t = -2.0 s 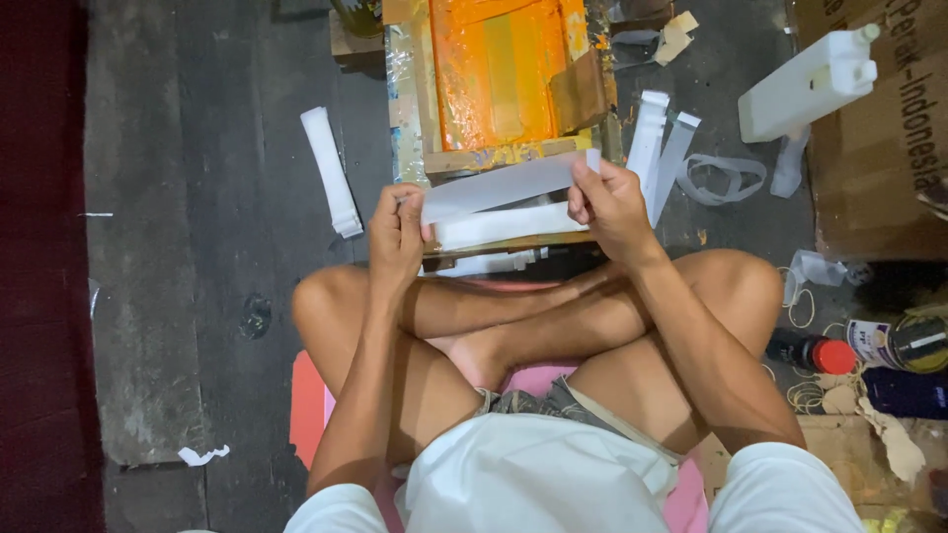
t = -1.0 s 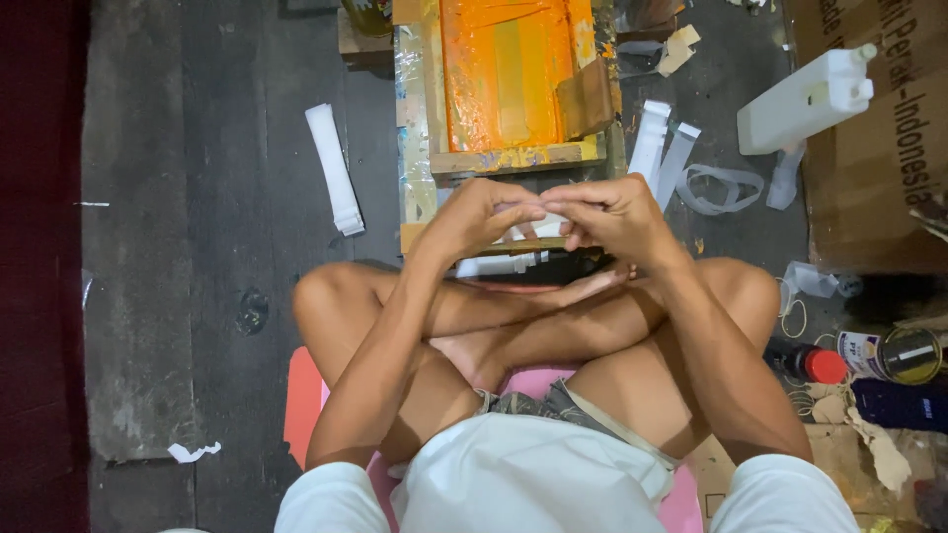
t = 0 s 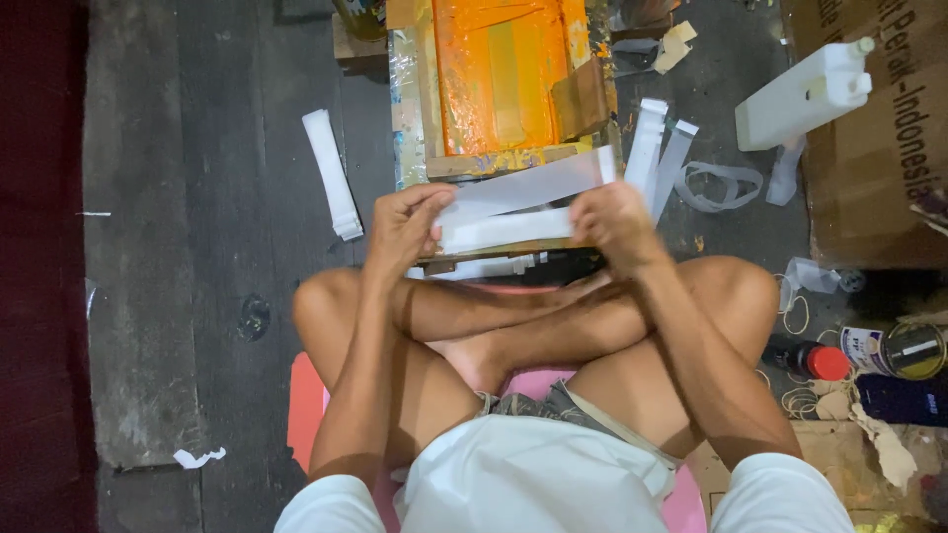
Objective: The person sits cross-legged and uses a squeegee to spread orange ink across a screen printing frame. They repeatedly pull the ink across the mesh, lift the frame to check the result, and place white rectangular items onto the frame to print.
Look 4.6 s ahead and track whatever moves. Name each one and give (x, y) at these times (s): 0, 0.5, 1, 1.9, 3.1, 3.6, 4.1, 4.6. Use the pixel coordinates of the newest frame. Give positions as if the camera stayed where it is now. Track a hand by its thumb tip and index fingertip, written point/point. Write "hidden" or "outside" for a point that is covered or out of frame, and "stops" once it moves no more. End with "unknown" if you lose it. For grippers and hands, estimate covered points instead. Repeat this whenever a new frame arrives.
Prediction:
wooden screen printing frame with orange ink: (508, 74) (508, 74) (508, 74) (504, 76) outside outside (504, 49) (507, 67)
translucent white strip: (526, 185) (519, 200) (517, 203) (536, 202) (507, 118) (504, 115) (510, 163) hidden
left hand: (448, 196)/(455, 188) (442, 207)/(449, 199) (441, 214)/(448, 201) (443, 180)/(425, 159) (412, 52)/(389, 36) (413, 52)/(389, 36) (440, 157)/(418, 137) (448, 184)/(426, 159)
right hand: (583, 194)/(562, 206) (579, 178)/(560, 169) (594, 178)/(567, 174) (599, 220)/(588, 210) (503, 199)/(510, 182) (503, 188)/(506, 173) (523, 221)/(528, 222) (538, 218)/(536, 212)

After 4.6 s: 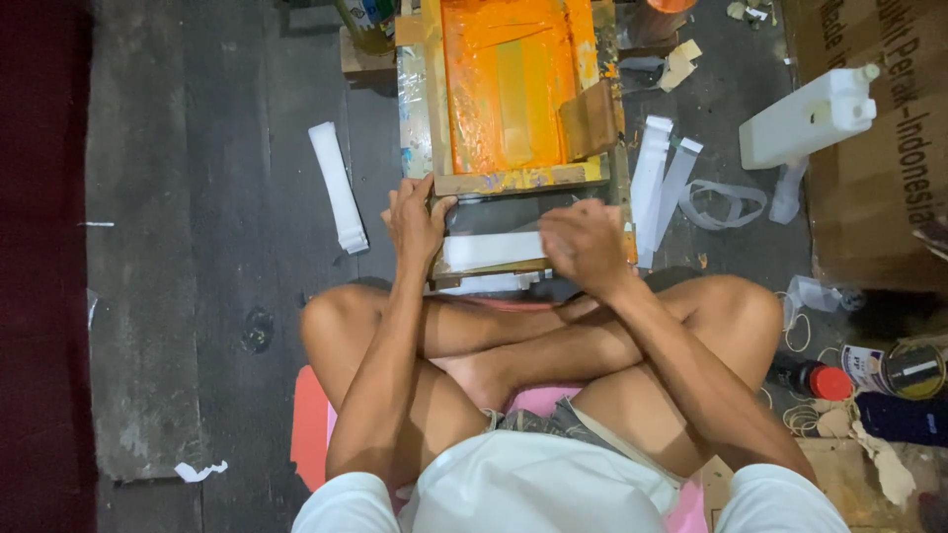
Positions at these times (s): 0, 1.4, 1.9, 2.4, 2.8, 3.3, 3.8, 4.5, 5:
wooden squeegee: (588, 120) (512, 57) (530, 122) (513, 25) (507, 9) (537, 136) (518, 72) (518, 42) (537, 135)
left hand: (454, 199)/(432, 174) (434, 104)/(433, 103) (439, 106)/(431, 107) (445, 113)/(428, 93) (444, 109)/(429, 92) (449, 115)/(430, 104) (440, 101)/(431, 97) (444, 103)/(431, 96) (440, 113)/(432, 110)
right hand: (544, 235)/(542, 229) (523, 118)/(506, 99) (539, 158)/(530, 132) (528, 87)/(529, 48) (526, 83)/(530, 67) (549, 167)/(544, 152) (534, 123)/(533, 95) (545, 109)/(522, 86) (557, 166)/(532, 148)

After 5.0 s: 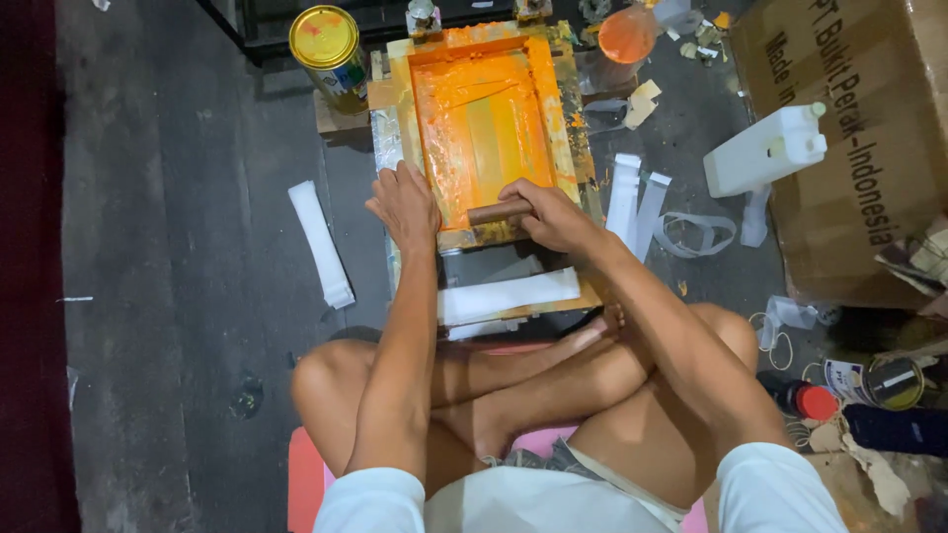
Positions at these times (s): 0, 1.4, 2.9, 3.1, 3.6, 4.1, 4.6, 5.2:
wooden squeegee: (501, 215) (495, 202) (491, 173) (498, 209) (492, 176) (478, 87) (495, 191) (495, 189)
right hand: (528, 216)/(503, 202) (525, 207)/(499, 191) (512, 179)/(491, 164) (525, 214)/(501, 197) (506, 189)/(495, 173) (486, 94)/(484, 79) (521, 196)/(496, 175) (507, 202)/(497, 180)

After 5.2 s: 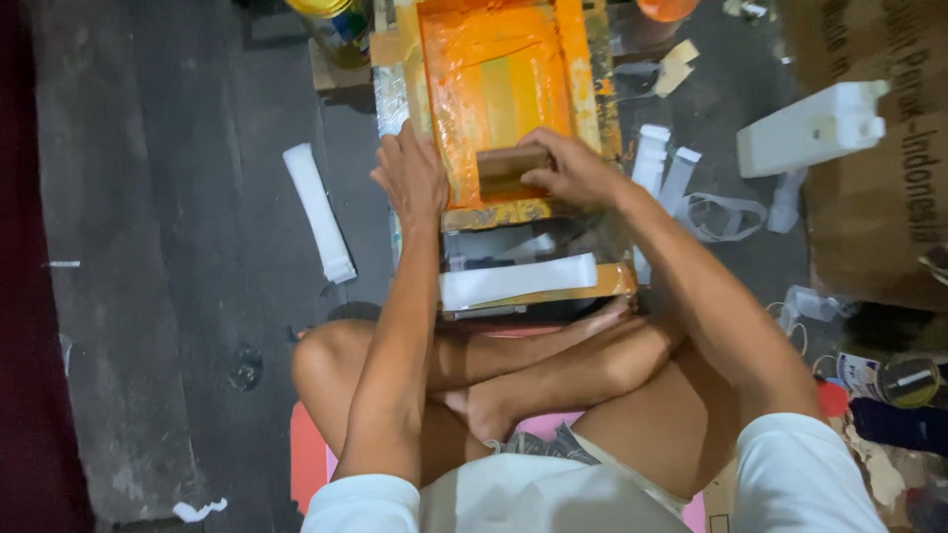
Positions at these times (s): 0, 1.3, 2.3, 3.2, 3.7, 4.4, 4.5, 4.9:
wooden squeegee: (512, 169) (516, 190) (498, 60) (516, 175) (496, 59) (515, 191) (516, 196) (512, 164)
right hand: (525, 184)/(515, 160) (546, 196)/(522, 183) (509, 65)/(507, 51) (529, 187)/(520, 163) (509, 67)/(505, 49) (546, 194)/(519, 178) (548, 197)/(522, 184) (524, 179)/(514, 152)

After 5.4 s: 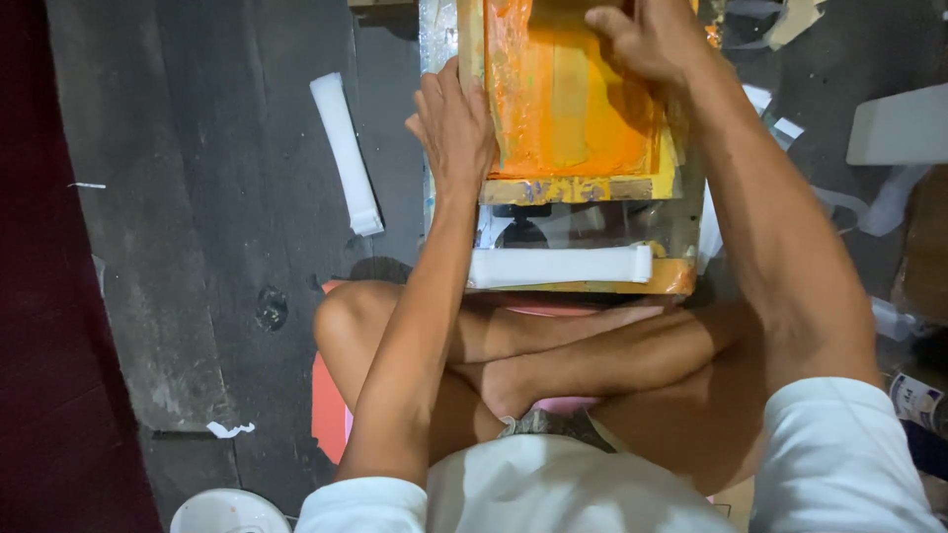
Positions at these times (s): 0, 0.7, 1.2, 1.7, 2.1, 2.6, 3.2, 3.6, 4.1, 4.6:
wooden screen printing frame with orange ink: (570, 81) (573, 66) (568, 75) (570, 88) (571, 79) (573, 61) (569, 68) (589, 47) outside (592, 51)
wooden squeegee: (570, 15) (576, 166) (579, 99) (575, 115) (573, 128) (587, 142) (667, 119) stops
translucent white strip: hidden hidden hidden hidden hidden hidden hidden (566, 174) (565, 135) (544, 253)
left hand: (469, 83)/(461, 59) (470, 88)/(463, 68) (467, 86)/(458, 63) (469, 80)/(462, 59) (471, 81)/(462, 61) (473, 135)/(459, 113) (487, 207)/(457, 153) (472, 160)/(442, 107) (455, 91)/(424, 34) (473, 168)/(446, 118)
right hand: (590, 12)/(605, 29) (597, 179)/(588, 167) (594, 119)/(583, 89) unknown

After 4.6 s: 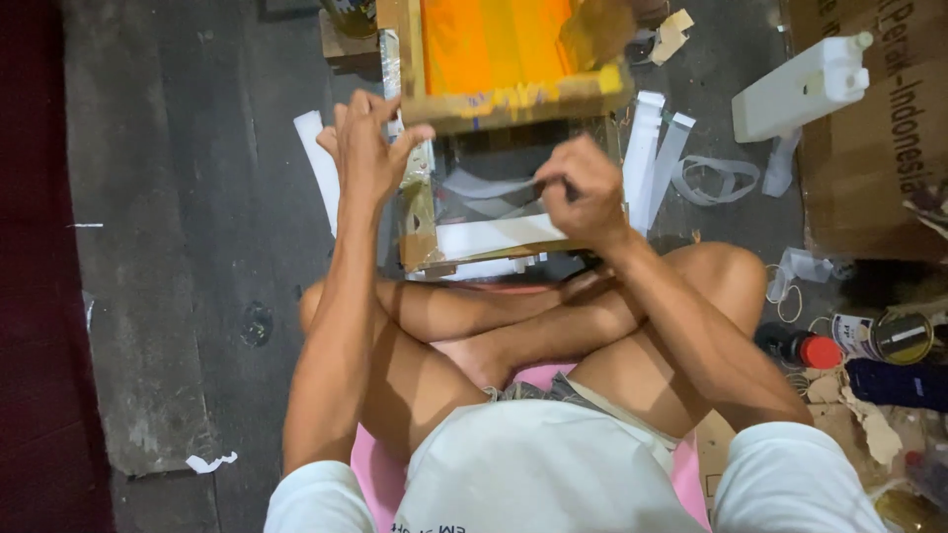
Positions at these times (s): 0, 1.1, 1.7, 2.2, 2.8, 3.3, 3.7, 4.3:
wooden screen printing frame with orange ink: (511, 52) (504, 84) stops
translucent white strip: (492, 185) (316, 161) (337, 170) (336, 172) (328, 179) stops
left hand: (430, 132)/(407, 105) (318, 184)/(331, 185) (331, 202)/(334, 201) (339, 204)/(338, 204) (421, 196)/(426, 188) (480, 255)/(478, 230) (474, 243)/(475, 235) (496, 252)/(494, 231)
right hand: (555, 175)/(538, 186) (359, 203)/(336, 194) (349, 175)/(349, 163) (354, 190)/(355, 183) (459, 194)/(451, 184) (558, 240)/(553, 221) (555, 237)/(557, 220) (569, 218)/(557, 204)

